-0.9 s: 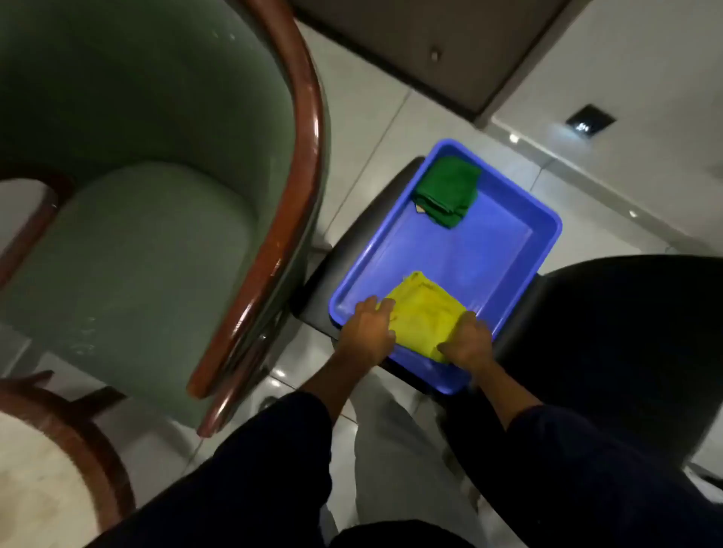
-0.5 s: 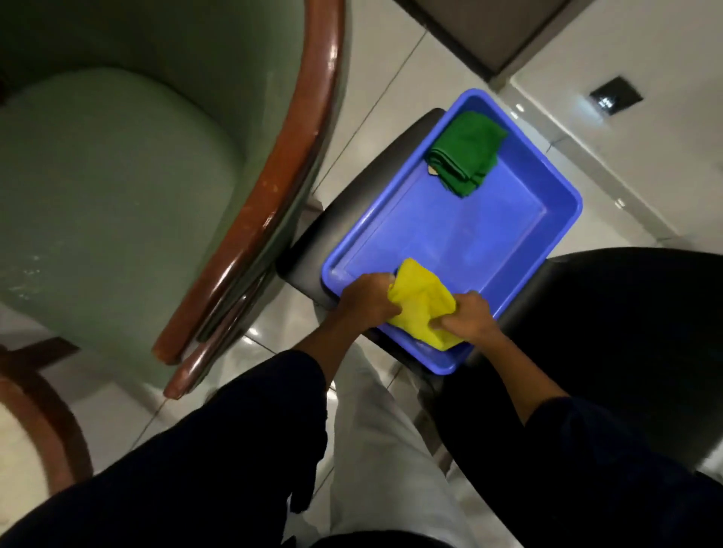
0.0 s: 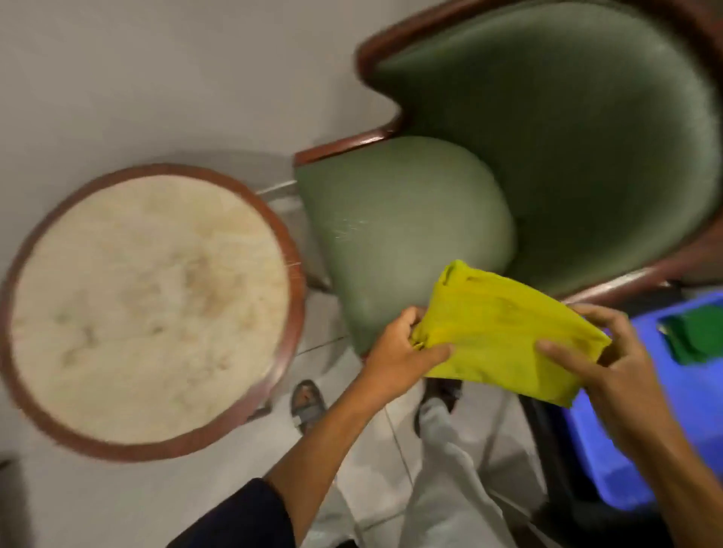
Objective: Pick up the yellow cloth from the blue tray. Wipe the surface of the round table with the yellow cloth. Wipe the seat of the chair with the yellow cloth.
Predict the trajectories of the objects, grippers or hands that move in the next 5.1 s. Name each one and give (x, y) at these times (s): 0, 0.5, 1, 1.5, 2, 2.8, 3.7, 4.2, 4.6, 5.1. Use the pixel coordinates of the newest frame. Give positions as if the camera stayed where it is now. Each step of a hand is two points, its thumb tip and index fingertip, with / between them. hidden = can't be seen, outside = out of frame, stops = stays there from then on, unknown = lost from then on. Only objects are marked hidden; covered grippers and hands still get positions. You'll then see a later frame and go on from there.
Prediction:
yellow cloth: (505, 333) (269, 323) (236, 214) (251, 292) (342, 215) (388, 217) (430, 171) (366, 298) (380, 289) (552, 191)
left hand: (458, 353)/(438, 333) (203, 315)/(181, 298) (179, 293)/(161, 275) (176, 293)/(159, 276) (247, 256)/(235, 237) (284, 225)/(272, 210) (282, 221)/(264, 201) (278, 222)/(266, 206) (366, 256)/(374, 235) (495, 199)/(498, 192)
right hand: (541, 354)/(567, 315) (258, 314)/(304, 300) (214, 217)/(230, 192) (234, 301)/(235, 274) (358, 205)/(341, 212) (370, 214)/(385, 195) (407, 165)/(425, 155) (350, 312)/(342, 285) (389, 308)/(416, 311) (573, 181)/(621, 155)

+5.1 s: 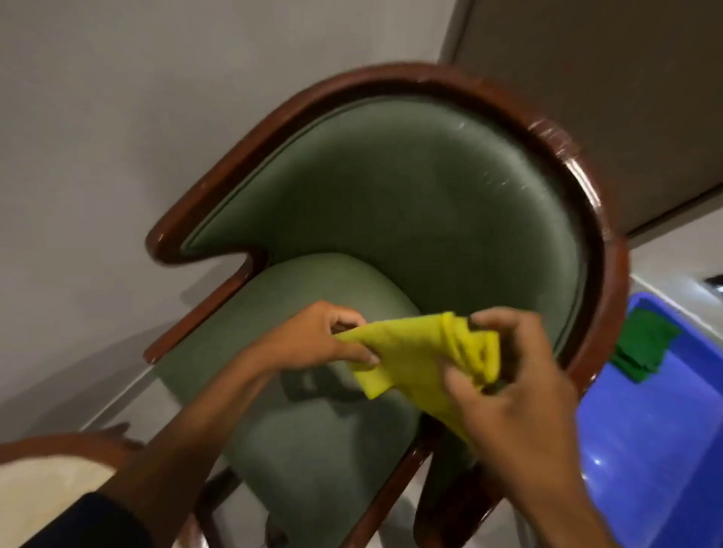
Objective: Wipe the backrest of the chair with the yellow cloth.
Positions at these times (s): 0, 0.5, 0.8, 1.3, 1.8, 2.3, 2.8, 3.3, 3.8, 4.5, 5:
yellow cloth: (424, 359) (564, 210) (570, 220) (428, 98) (589, 230) (583, 261) (560, 206) (545, 182) (369, 101) (472, 97) (589, 267)
left hand: (372, 368)/(373, 354) (438, 167)/(435, 123) (334, 133)/(315, 83) (338, 151)/(322, 88) (338, 154)/(321, 85) (339, 154)/(323, 85) (341, 154)/(323, 86) (341, 153)/(321, 86) (342, 144)/(318, 86) (328, 134)/(301, 69) (336, 140)/(318, 75)
right hand: (437, 367)/(471, 327) (544, 214)/(625, 175) (529, 210)/(578, 161) (359, 103)/(385, 56) (526, 230)/(554, 210) (548, 260)/(581, 257) (525, 197)/(536, 187) (533, 189)/(544, 189) (345, 141)/(358, 127) (457, 113)/(459, 113) (571, 262)/(677, 234)

